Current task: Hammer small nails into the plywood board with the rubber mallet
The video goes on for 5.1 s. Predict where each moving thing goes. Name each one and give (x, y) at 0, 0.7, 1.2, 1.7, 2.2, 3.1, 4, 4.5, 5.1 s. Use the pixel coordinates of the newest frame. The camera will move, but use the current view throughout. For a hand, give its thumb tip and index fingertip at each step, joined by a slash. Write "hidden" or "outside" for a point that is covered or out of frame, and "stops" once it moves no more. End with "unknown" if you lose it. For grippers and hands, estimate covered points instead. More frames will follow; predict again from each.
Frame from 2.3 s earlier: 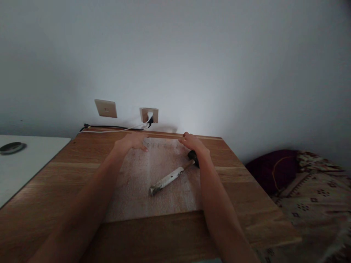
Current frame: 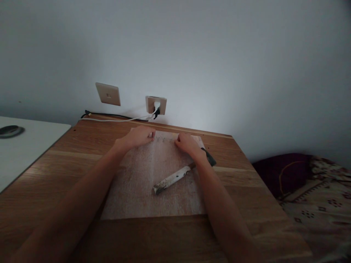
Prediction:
rubber mallet with white handle: (188, 169) (188, 169) (188, 169) (188, 169) (188, 169) (188, 169) (187, 169) (181, 148) (116, 137)
bunch of small metal nails: (165, 140) hidden hidden hidden (169, 139) (169, 156) stops
left hand: (152, 139)/(151, 139) (159, 140)/(159, 140) (157, 129)/(158, 133) (164, 140)/(164, 141) (170, 129)/(169, 132) (182, 134)/(182, 146) (180, 185)/(177, 179) (170, 154)/(163, 156) (110, 146)/(105, 150)
right hand: (177, 141)/(176, 143) (171, 132)/(174, 138) (169, 138)/(173, 141) (180, 120)/(181, 127) (171, 115)/(167, 127) (191, 105)/(183, 117) (200, 116)/(200, 113) (216, 108)/(215, 106) (174, 145)/(171, 147)

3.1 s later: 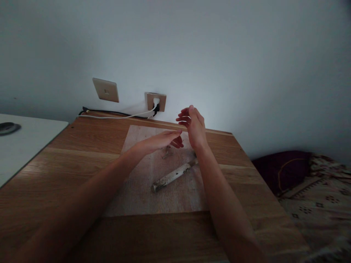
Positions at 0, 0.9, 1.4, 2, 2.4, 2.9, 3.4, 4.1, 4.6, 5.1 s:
rubber mallet with white handle: (187, 167) (187, 166) (181, 145) (115, 134) (109, 135) (109, 135) (115, 138) (121, 140) stops
left hand: (182, 131)/(182, 143) (180, 183)/(177, 177) (170, 152)/(163, 153) (109, 143)/(104, 147) (104, 144)/(99, 145) (101, 144)/(96, 143) (108, 147)/(102, 145) (111, 149)/(109, 143) stops
right hand: (192, 101)/(183, 113) (201, 112)/(201, 109) (218, 103)/(217, 101) (174, 143)/(171, 144) (170, 143)/(168, 143) (149, 135)/(146, 136) (147, 136)/(145, 136) (169, 141)/(165, 139) (164, 149)/(157, 143) (164, 142)/(157, 143)

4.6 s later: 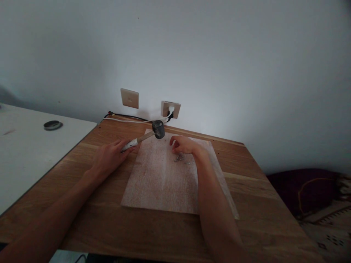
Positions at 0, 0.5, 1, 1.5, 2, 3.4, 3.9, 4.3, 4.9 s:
left hand: (131, 148)/(129, 143) (131, 147)/(128, 143) (131, 147)/(128, 142) (130, 148)/(129, 142) (131, 147)/(128, 141) (135, 147)/(132, 142) (138, 145)/(134, 140) (140, 147)/(136, 142) (137, 146)/(133, 141)
right hand: (175, 152)/(170, 147) (176, 146)/(169, 147) (174, 147)/(168, 145) (173, 138)/(167, 138) (165, 139)/(162, 138) (165, 140)/(163, 139) (163, 141)/(165, 138) (182, 143)/(181, 135) (176, 139)/(171, 138)

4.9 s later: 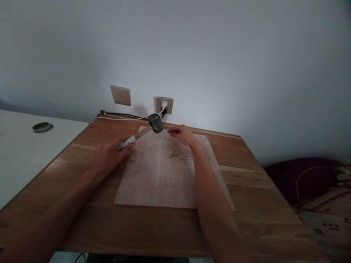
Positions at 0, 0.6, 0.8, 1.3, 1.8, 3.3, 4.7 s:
rubber mallet with white handle: (135, 137) (137, 139) (140, 137) (146, 137) (140, 136) (152, 136) (147, 138)
left hand: (130, 144)/(126, 139) (131, 146)/(128, 141) (134, 144)/(129, 139) (140, 145)/(136, 141) (135, 143)/(130, 139) (147, 144)/(143, 140) (142, 145)/(139, 140)
right hand: (171, 135)/(166, 135) (166, 137)/(165, 137) (164, 139)/(166, 138) (179, 148)/(177, 140) (176, 139)/(172, 137) (182, 133)/(180, 132) (179, 138)/(174, 138)

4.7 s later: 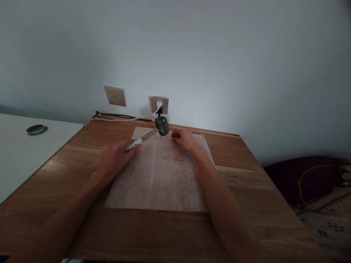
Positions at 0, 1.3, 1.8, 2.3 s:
rubber mallet with white handle: (142, 139) (155, 139) (150, 139) (149, 139)
left hand: (137, 147)/(133, 141) (149, 146)/(145, 140) (145, 146)/(141, 141) (144, 145)/(140, 141)
right hand: (175, 139)/(170, 138) (186, 139)/(185, 131) (165, 160)/(159, 155) (182, 136)/(177, 135)

